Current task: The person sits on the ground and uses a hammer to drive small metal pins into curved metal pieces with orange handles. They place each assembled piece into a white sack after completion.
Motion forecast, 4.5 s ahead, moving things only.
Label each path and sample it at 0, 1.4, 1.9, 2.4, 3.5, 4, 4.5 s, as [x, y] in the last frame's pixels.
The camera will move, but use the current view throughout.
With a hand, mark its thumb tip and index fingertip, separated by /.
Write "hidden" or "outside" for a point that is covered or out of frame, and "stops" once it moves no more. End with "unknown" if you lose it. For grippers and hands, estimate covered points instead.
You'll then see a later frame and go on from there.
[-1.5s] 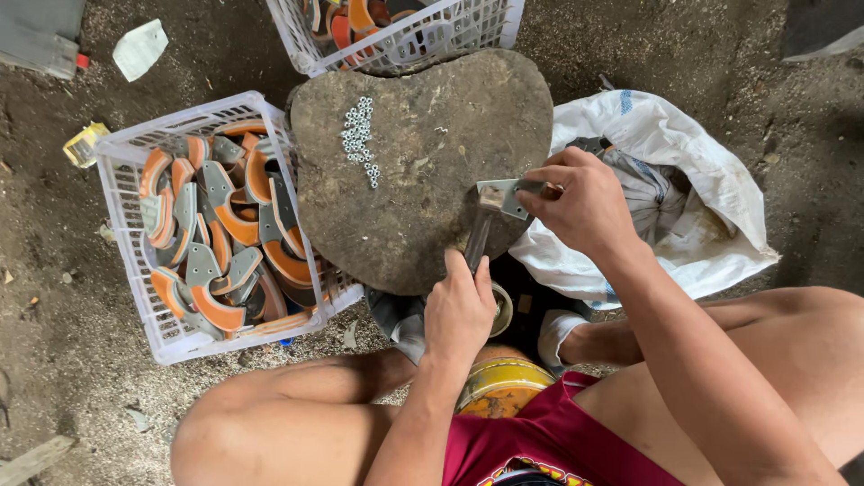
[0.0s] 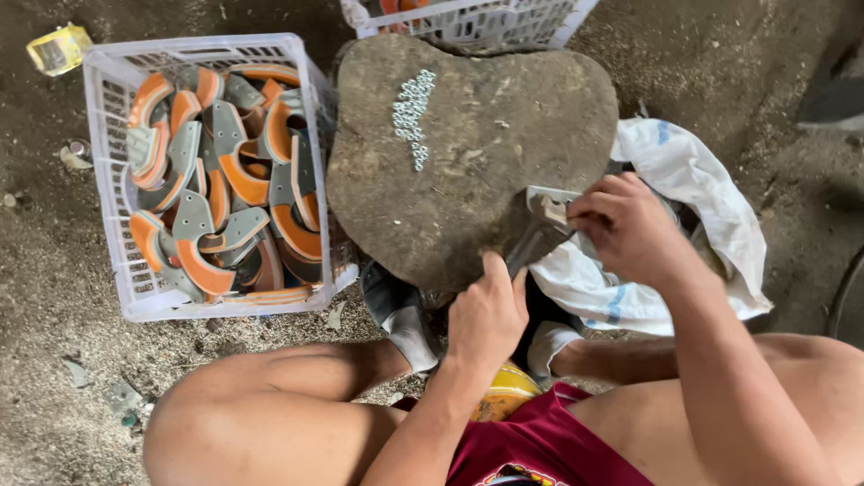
hammer: [529, 243] [523, 240] [523, 237] [527, 236] [565, 246] [558, 242] [544, 247]
curved grey metal piece with orange handle: [567, 209] [584, 213] [594, 215] [582, 210] [600, 205] [595, 204] [589, 211]
left hand: [524, 272]/[492, 261] [526, 270]/[497, 267] [526, 270]/[498, 268] [531, 271]/[507, 270] [562, 284]/[536, 284] [554, 286]/[530, 281] [541, 278]/[511, 277]
right hand: [586, 227]/[572, 215] [578, 234]/[572, 223] [602, 220]/[606, 195] [592, 221]/[594, 211] [599, 222]/[602, 210] [596, 222]/[600, 207] [605, 224]/[604, 212]

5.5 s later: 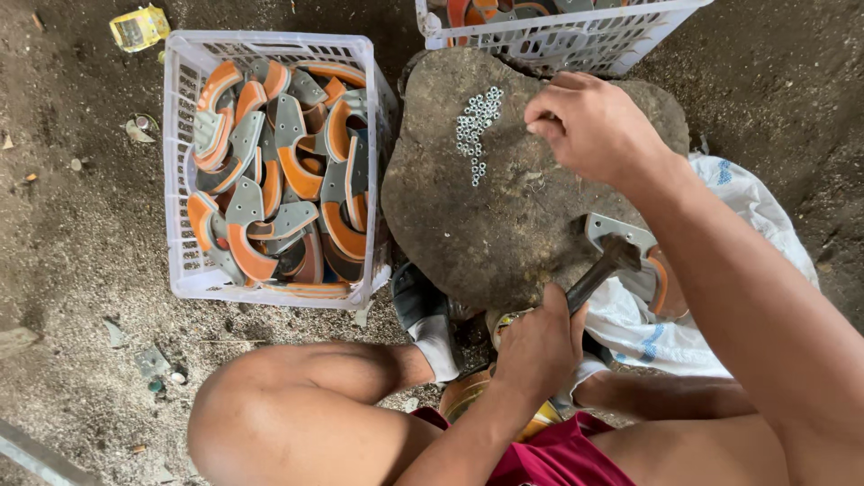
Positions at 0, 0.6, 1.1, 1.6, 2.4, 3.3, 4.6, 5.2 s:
hammer: [594, 277] [591, 282] [595, 281] [590, 280] [592, 278] [601, 265] [555, 265] [545, 259]
curved grey metal piece with orange handle: [645, 247] [645, 247] [645, 247] [645, 247] [646, 246] [662, 260] [735, 145] hidden
left hand: [582, 308]/[556, 313] [585, 311]/[558, 315] [582, 312]/[556, 319] [577, 312]/[554, 317] [582, 309]/[553, 306] [599, 296]/[570, 294] [562, 298]/[541, 303] [552, 292]/[532, 299]
right hand: [536, 127]/[537, 124] [506, 121]/[501, 117] [608, 220]/[601, 204] [626, 231]/[599, 218] [657, 236]/[672, 225] [650, 255]/[643, 267] [732, 138]/[696, 173] [739, 227]/[740, 244]

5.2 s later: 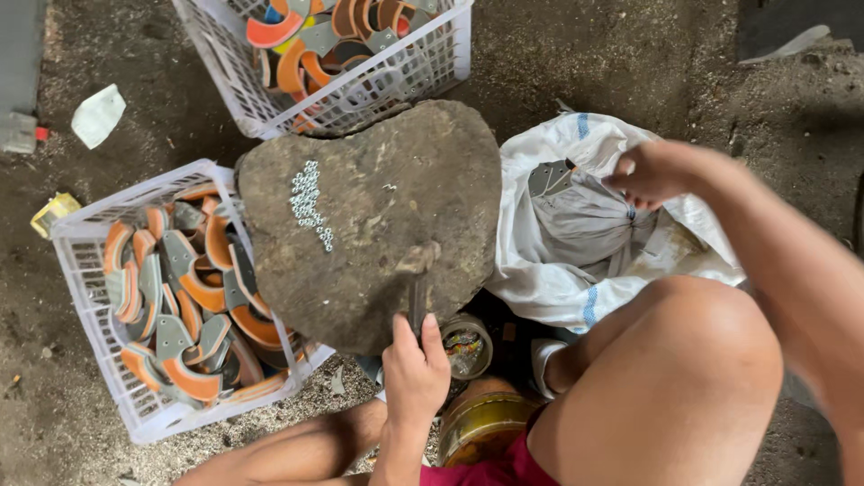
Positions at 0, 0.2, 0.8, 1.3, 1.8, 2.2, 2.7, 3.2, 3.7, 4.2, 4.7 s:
hammer: [419, 288] [417, 286] [420, 294] [422, 282] [433, 286] [435, 283] [432, 286] [426, 287] [436, 279] stops
curved grey metal piece with orange and dark handle: hidden hidden [557, 176] [572, 172] [485, 242] [475, 251] [471, 252] [468, 252] [465, 252] [475, 253] [472, 253]
left hand: [431, 316]/[423, 327] [431, 316]/[424, 332] [436, 317]/[427, 330] [434, 312]/[421, 321] [439, 325]/[420, 288] [443, 322]/[420, 299] [438, 317]/[425, 310] [433, 314]/[421, 311] [443, 318]/[424, 305] stops
right hand: [606, 183]/[621, 194] [587, 209]/[585, 216] [583, 193]/[578, 160] [599, 196]/[598, 154] [499, 261]/[491, 225] [488, 246]/[469, 202] [326, 244]/[320, 239] [338, 232]/[333, 230] [434, 192]/[430, 175] [483, 244]/[475, 232] [479, 243]/[471, 233]

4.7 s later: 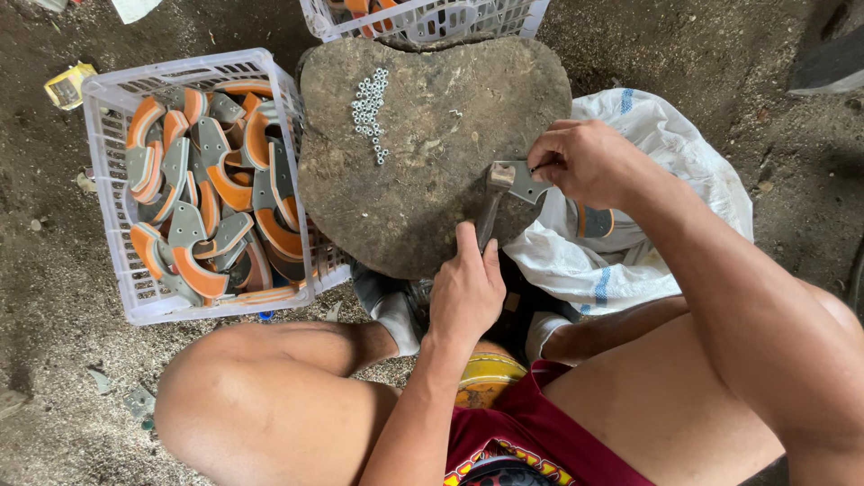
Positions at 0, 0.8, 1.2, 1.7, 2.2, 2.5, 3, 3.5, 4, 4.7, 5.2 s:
hammer: [491, 208] [493, 208] [554, 218] [543, 196] [538, 190] [505, 185] [502, 211] [495, 217] [497, 213] stops
curved grey metal piece with orange and dark handle: [536, 182] [543, 178] [566, 176] [567, 168] [563, 169] [548, 170] [555, 176] [555, 176] [555, 176] [539, 175] [536, 175]
left hand: [495, 243]/[475, 233] [501, 243]/[481, 227] [554, 248]/[540, 228] [545, 225]/[525, 218] [539, 219]/[513, 220] [513, 226]/[493, 229] [501, 246]/[478, 247] stops
right hand: [540, 177]/[535, 166] [556, 181]/[570, 193] [565, 181]/[574, 190] [569, 175]/[576, 190] [562, 175]/[573, 186] [564, 177]/[574, 190] [530, 117]/[530, 104] [384, 155]/[385, 148] [501, 114]/[499, 99] [548, 198]/[532, 188] [542, 198]/[529, 186]

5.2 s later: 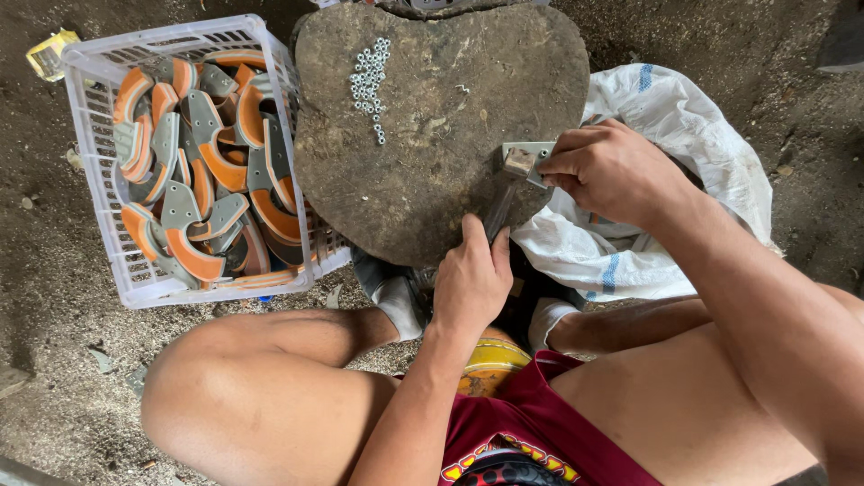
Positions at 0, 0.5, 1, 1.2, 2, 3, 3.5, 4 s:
hammer: [505, 196] [503, 199] [518, 202] [534, 264] [539, 204] [518, 211] stops
curved grey metal piece with orange and dark handle: [545, 157] [559, 160] [563, 163] [562, 158] [582, 159] [541, 162] stops
left hand: [507, 230]/[482, 234] [508, 233]/[483, 236] [526, 240]/[509, 236] [565, 279]/[549, 247] [540, 257]/[522, 254] [517, 242]/[494, 246] stops
right hand: [552, 182]/[538, 169] [573, 166]/[592, 133] [570, 165]/[582, 174] [576, 160]/[582, 168] [574, 163]/[582, 173] [495, 104]/[488, 96] [396, 126]/[382, 129] [515, 123]/[496, 117]

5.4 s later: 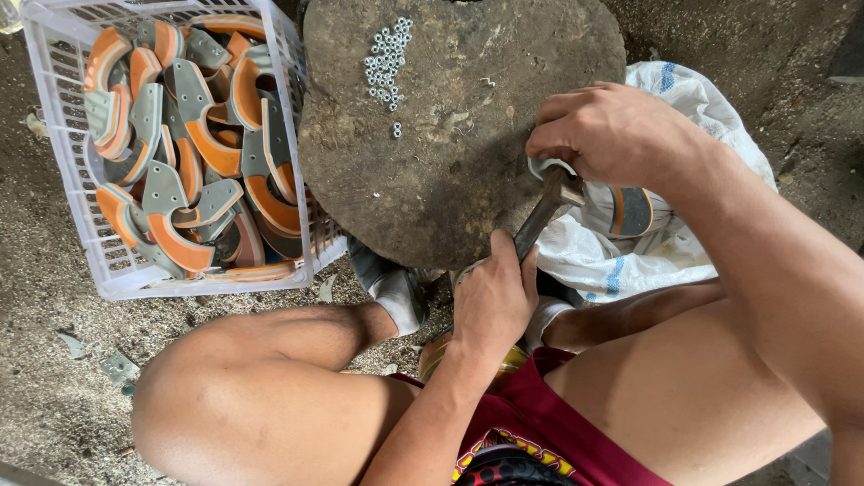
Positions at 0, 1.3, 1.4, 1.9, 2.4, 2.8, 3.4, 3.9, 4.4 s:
hammer: [541, 212] [507, 196] [508, 196] [519, 185] [534, 177] [531, 178] [578, 184] [576, 201] [554, 198]
curved grey metal piece with orange and dark handle: [607, 193] [604, 171] [603, 173] [599, 169] [607, 168] [611, 171] [630, 164] [635, 172] [626, 180]
left hand: [534, 252]/[512, 260] [517, 236]/[491, 245] [518, 235]/[492, 244] [526, 236]/[498, 247] [533, 230]/[506, 238] [529, 222]/[504, 229] [571, 253]/[544, 240] [569, 250]/[541, 248] [554, 233]/[525, 233]
right hand: [560, 161]/[533, 151] [595, 166]/[603, 164] [591, 167]/[600, 165] [590, 166]/[597, 164] [592, 167]/[599, 169] [594, 167]/[601, 170] [599, 170]/[606, 176] [603, 182]/[607, 185] [597, 192]/[599, 170]

